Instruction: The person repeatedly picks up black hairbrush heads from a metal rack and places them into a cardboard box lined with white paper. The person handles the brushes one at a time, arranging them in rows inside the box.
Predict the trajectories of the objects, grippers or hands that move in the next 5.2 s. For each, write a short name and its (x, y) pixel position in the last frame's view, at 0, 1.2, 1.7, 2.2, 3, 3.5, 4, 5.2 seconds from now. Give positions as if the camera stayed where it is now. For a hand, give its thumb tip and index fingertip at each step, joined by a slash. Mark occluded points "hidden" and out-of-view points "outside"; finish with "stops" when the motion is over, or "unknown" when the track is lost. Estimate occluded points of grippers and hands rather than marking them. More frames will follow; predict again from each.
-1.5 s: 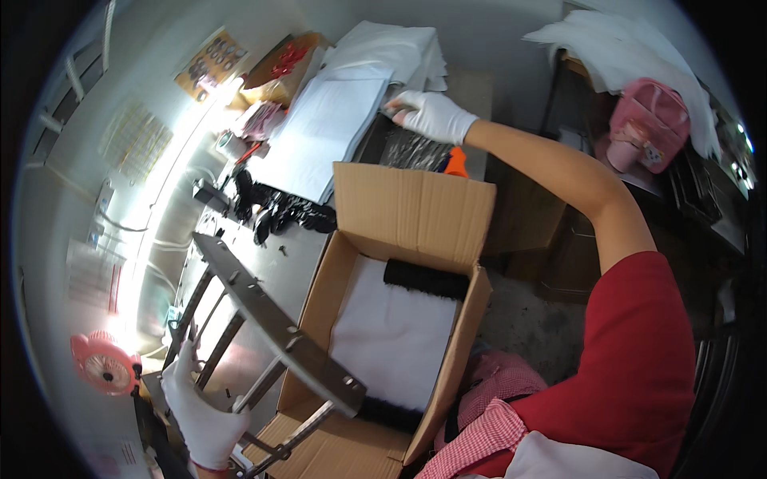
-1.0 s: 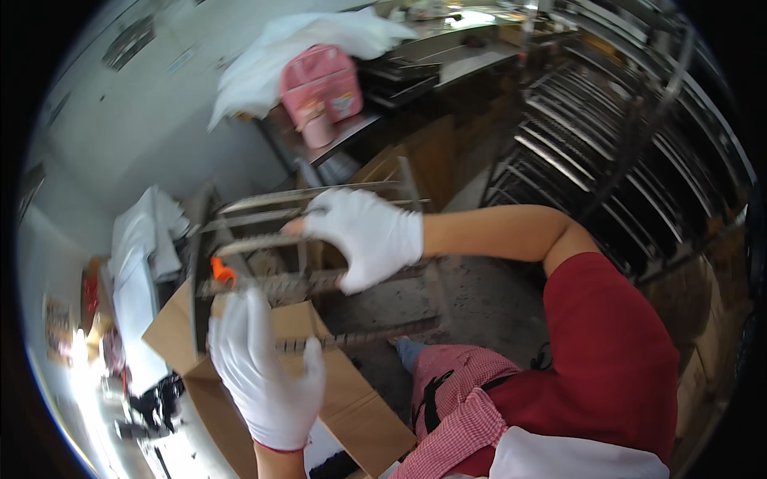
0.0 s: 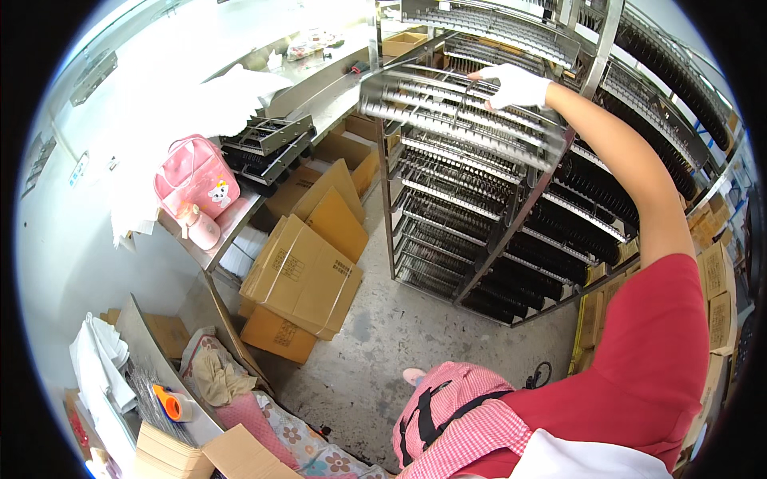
right hand: (489, 103)/(468, 76) (213, 440)/(205, 443) unknown

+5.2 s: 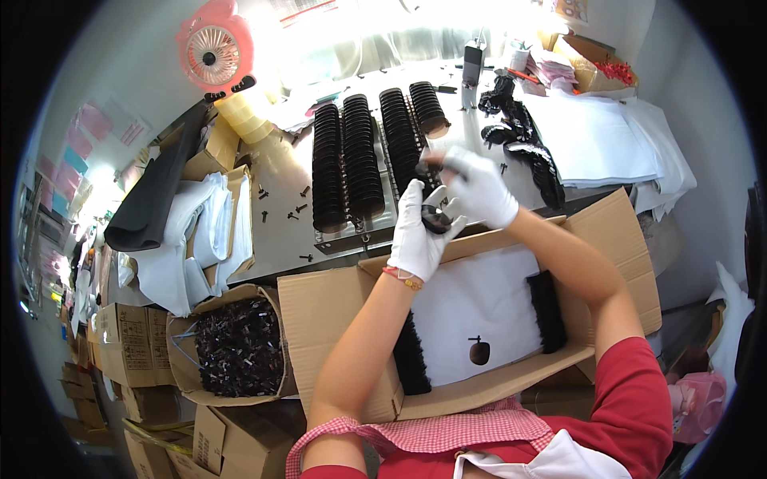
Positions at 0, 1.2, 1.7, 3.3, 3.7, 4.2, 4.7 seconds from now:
stack of black oval pieces: (435, 218) (420, 219) (428, 217) (531, 270) stops
single dark oval piece: (479, 353) (479, 353) (479, 353) (483, 354) (492, 332) (460, 299) (406, 303)
left hand: (417, 185)/(429, 187) (413, 190)/(407, 183) (443, 223)/(433, 217) (475, 341)/(476, 337) (477, 331)/(479, 328) (461, 293)/(466, 299) (220, 312)/(224, 310)
right hand: (443, 176)/(431, 154) (425, 165)/(414, 141) (423, 103)/(423, 85) (526, 271)/(528, 262) (518, 272)/(532, 246) (470, 294)/(469, 295) (403, 291)/(402, 298)

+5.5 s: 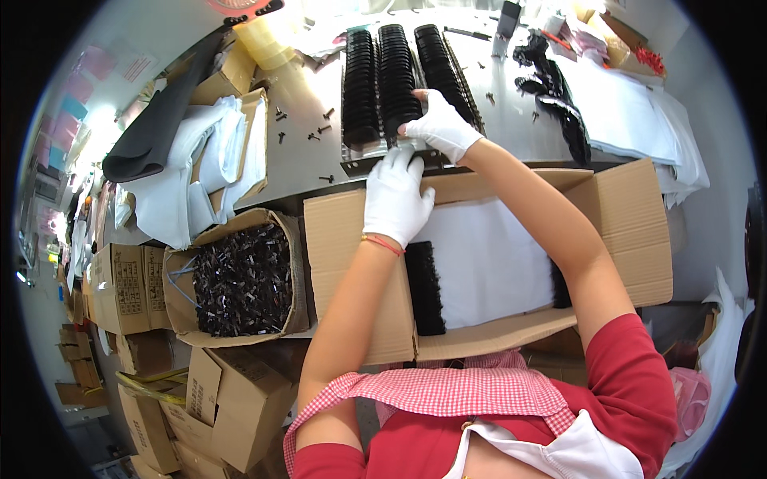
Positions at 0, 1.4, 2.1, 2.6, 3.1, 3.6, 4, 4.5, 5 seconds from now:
stack of black oval pieces: (398, 86) (395, 71) (434, 145) (431, 145) (428, 130) (440, 146) (452, 152) (458, 151) (472, 156)
left hand: (426, 188)/(419, 163) (434, 165)/(432, 155) (437, 150)/(431, 145) (431, 159)/(435, 153) (433, 122)/(427, 119) (455, 147)/(442, 145) (452, 159)/(443, 153) (453, 155)/(446, 149) (452, 133)/(446, 122)
right hand: (400, 131)/(417, 94) (400, 105)/(383, 78) (408, 68)/(417, 43) (394, 81)/(384, 54) (407, 66)/(391, 53) (394, 48)/(411, 24) (382, 54)/(374, 40) (394, 40)/(373, 33) (460, 173)/(462, 136)

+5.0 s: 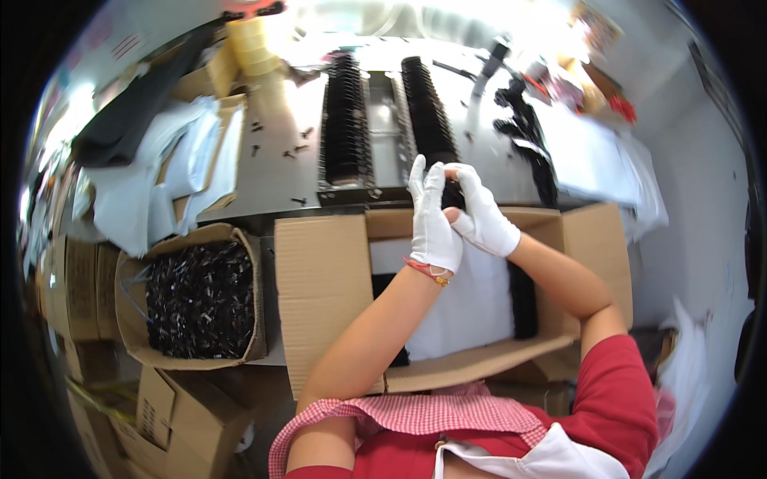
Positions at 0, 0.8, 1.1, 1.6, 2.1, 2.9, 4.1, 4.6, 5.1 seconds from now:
stack of black oval pieces: (452, 194) (508, 245) (515, 248) stops
stack of black oval pieces: (344, 117) (344, 117) (344, 117) (336, 113) (336, 114) (378, 177) (370, 189) (382, 156) (381, 194)
left hand: (433, 169)/(424, 157) (481, 244)/(484, 242) (355, 165)/(347, 129) (345, 179)/(316, 147) (321, 153)/(310, 145) (329, 163)/(332, 146) (339, 116)/(326, 104) (393, 136)/(392, 137) (388, 190)/(381, 188)
right hand: (438, 210)/(442, 173) (501, 244)/(502, 236) (515, 238)/(516, 239) (381, 193)/(384, 193) (388, 192)/(390, 185) (384, 182)/(386, 157) (383, 192)/(376, 165) (359, 184)/(390, 119) (382, 157)/(394, 151)

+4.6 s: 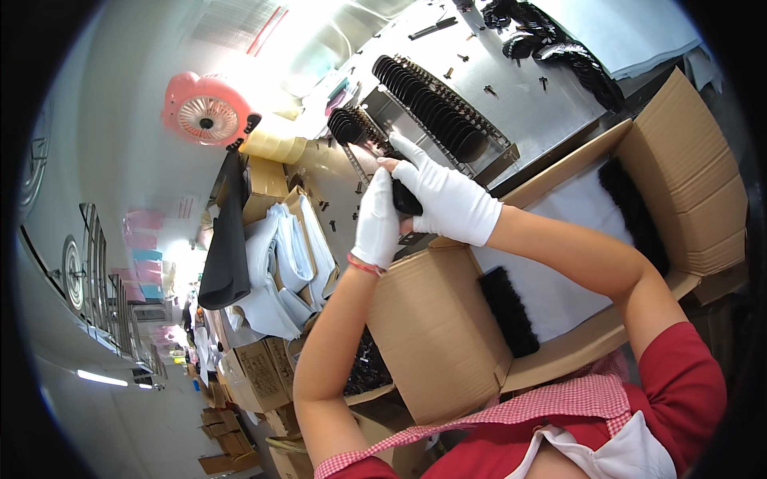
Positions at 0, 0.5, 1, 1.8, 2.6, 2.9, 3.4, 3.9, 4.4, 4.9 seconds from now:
stack of black oval pieces: (405, 194) (396, 255) (360, 293) (442, 205) (433, 172) (491, 238) (486, 262) (481, 260) (488, 269) (488, 269)
left hand: (398, 175)/(407, 165) (419, 230)/(420, 223) (387, 260)/(393, 245) (353, 137)/(339, 123) (393, 156)/(389, 151) (506, 213)/(470, 183) (502, 264)/(496, 255) (493, 218)/(487, 234) (468, 141)/(411, 118) (448, 128)/(437, 123)
right hand: (404, 229)/(386, 160) (397, 206)/(401, 196) (396, 299)/(332, 257) (453, 225)/(426, 202) (437, 202)/(423, 147) (485, 249)/(472, 204) (536, 260)/(530, 233) (487, 258)/(487, 241) (448, 235)/(440, 209) (450, 235)/(434, 202)

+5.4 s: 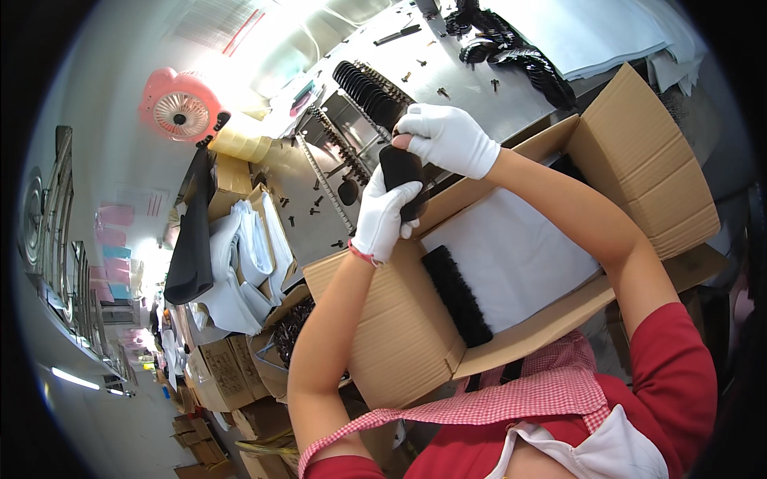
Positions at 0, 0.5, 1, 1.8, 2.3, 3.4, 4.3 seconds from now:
stack of black oval pieces: (403, 177) (354, 222) (406, 162) (392, 149) (387, 163) (383, 166) (483, 264)
left hand: (416, 183)/(410, 156) (360, 215)/(361, 199) (384, 117)/(358, 106) (362, 136)/(366, 140) (384, 93)/(367, 93) (348, 78)/(341, 65) (498, 272)/(490, 246)
right hand: (395, 144)/(400, 135) (372, 244)/(319, 199) (408, 174)/(388, 152) (389, 164)/(377, 132) (392, 167)/(383, 146) (389, 168)/(380, 147) (485, 284)/(471, 256)

